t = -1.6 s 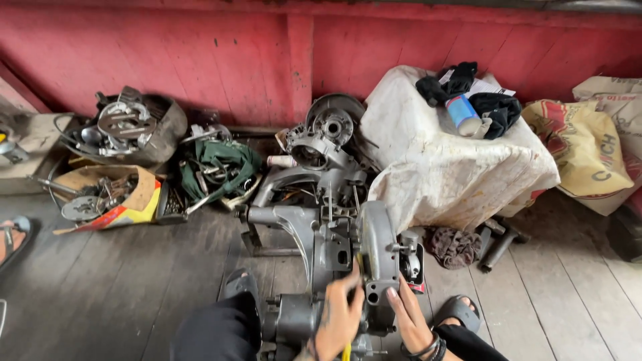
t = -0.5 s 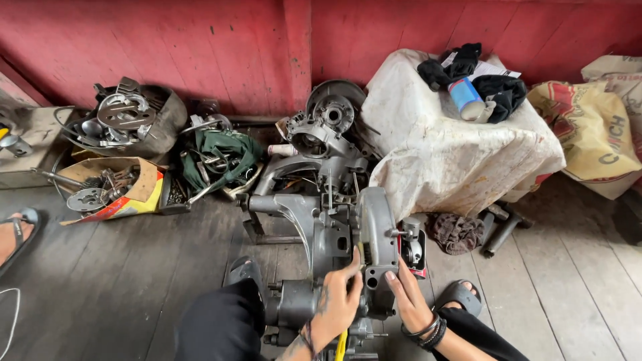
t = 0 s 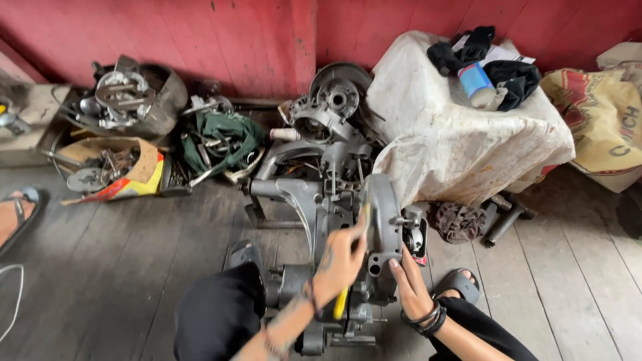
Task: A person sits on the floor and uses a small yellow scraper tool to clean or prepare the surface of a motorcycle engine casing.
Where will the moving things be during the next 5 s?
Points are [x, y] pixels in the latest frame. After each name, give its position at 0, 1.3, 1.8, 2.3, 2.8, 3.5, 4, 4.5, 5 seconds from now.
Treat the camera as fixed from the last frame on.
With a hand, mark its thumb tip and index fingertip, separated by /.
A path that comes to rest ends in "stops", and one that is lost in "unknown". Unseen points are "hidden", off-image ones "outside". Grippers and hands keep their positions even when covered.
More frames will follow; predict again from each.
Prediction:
yellow-handled scraper brush: [352, 261] [331, 221] [310, 220] [316, 218] [353, 206] [413, 166] [410, 175] [419, 178] [414, 195]
left hand: [363, 239]/[368, 218] [340, 202]/[339, 166] [316, 204]/[308, 169] [323, 201]/[314, 166] [352, 190]/[353, 180] [415, 176]/[421, 199] [412, 196]/[428, 211] [410, 198]/[425, 209] [413, 200]/[431, 209]
right hand: [394, 267]/[399, 243] [400, 275]/[414, 261] outside/[322, 348] [528, 343]/[531, 328] [353, 228]/[367, 203] [388, 189]/[405, 177] [399, 176]/[394, 184] [388, 176]/[402, 189] [376, 218]/[387, 212]

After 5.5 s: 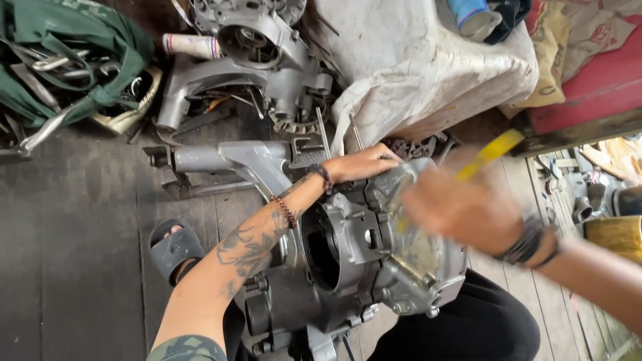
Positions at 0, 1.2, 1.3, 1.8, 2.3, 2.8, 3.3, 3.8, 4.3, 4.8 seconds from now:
yellow-handled scraper brush: [456, 180] [427, 159] [427, 148] [437, 135] [435, 120] [409, 126] [402, 139] [397, 148] [394, 145] [424, 137]
left hand: [397, 166]/[400, 178] [396, 165]/[381, 171] [393, 167]/[383, 174] [400, 169]/[392, 178] [393, 165]/[379, 174] [381, 143]/[384, 124] [379, 144]/[394, 123] [385, 144]/[393, 124] [379, 154]/[391, 134] [381, 145]/[392, 128]
right hand: [422, 182]/[427, 190] [385, 164]/[401, 177] [386, 150]/[403, 163] [401, 133]/[408, 150] [390, 125]/[407, 135] [378, 139]/[390, 138] [374, 152]/[386, 149] [370, 167]/[380, 162] [374, 151]/[377, 152] [389, 146]/[402, 150]

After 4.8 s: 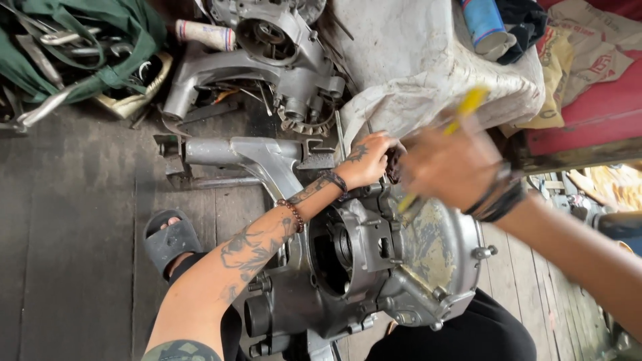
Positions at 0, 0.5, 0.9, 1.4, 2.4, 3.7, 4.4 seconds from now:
yellow-handled scraper brush: [441, 148] [496, 197] [538, 181] [549, 206] [511, 256] [487, 322] [456, 302]
left hand: [390, 152]/[402, 136] [348, 150]/[376, 142] [348, 152]/[377, 142] [342, 142]/[368, 140] [376, 167]/[378, 180] stops
right hand: [405, 153]/[418, 159] [435, 211]/[454, 210] [468, 168]/[506, 188] [492, 187]/[527, 210] [453, 251]/[473, 266] [533, 332]/[496, 313] [495, 328]/[489, 318]

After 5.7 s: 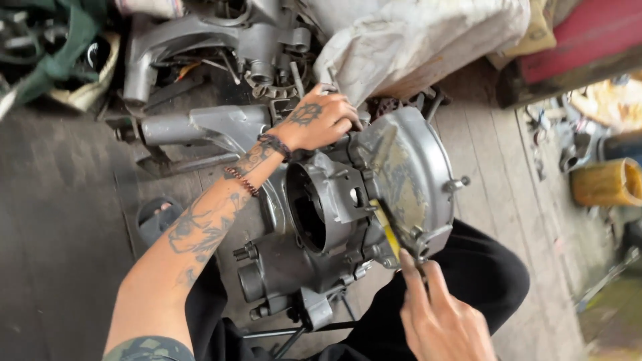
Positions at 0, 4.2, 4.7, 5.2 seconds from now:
yellow-handled scraper brush: [400, 256] [344, 228] [340, 232] [347, 284]
right hand: [417, 298]/[414, 250] [344, 254]/[334, 239] [339, 261]/[328, 251] [350, 293]/[340, 306]

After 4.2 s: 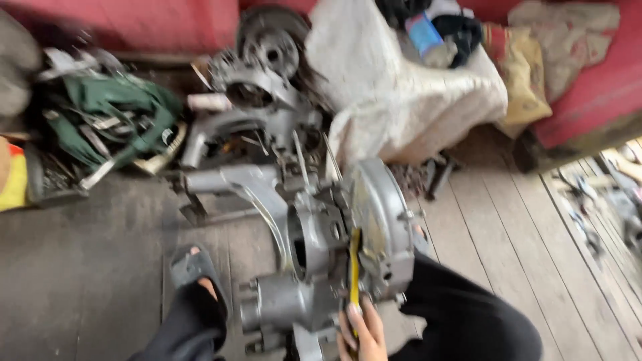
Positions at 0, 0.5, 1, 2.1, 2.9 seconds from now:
yellow-handled scraper brush: [354, 286] [349, 289] [359, 346] [338, 304] [321, 322]
right hand: [354, 311]/[345, 297] [349, 317]/[338, 308] [362, 356]/outside [341, 325]/[336, 345] [329, 332]/[321, 350]

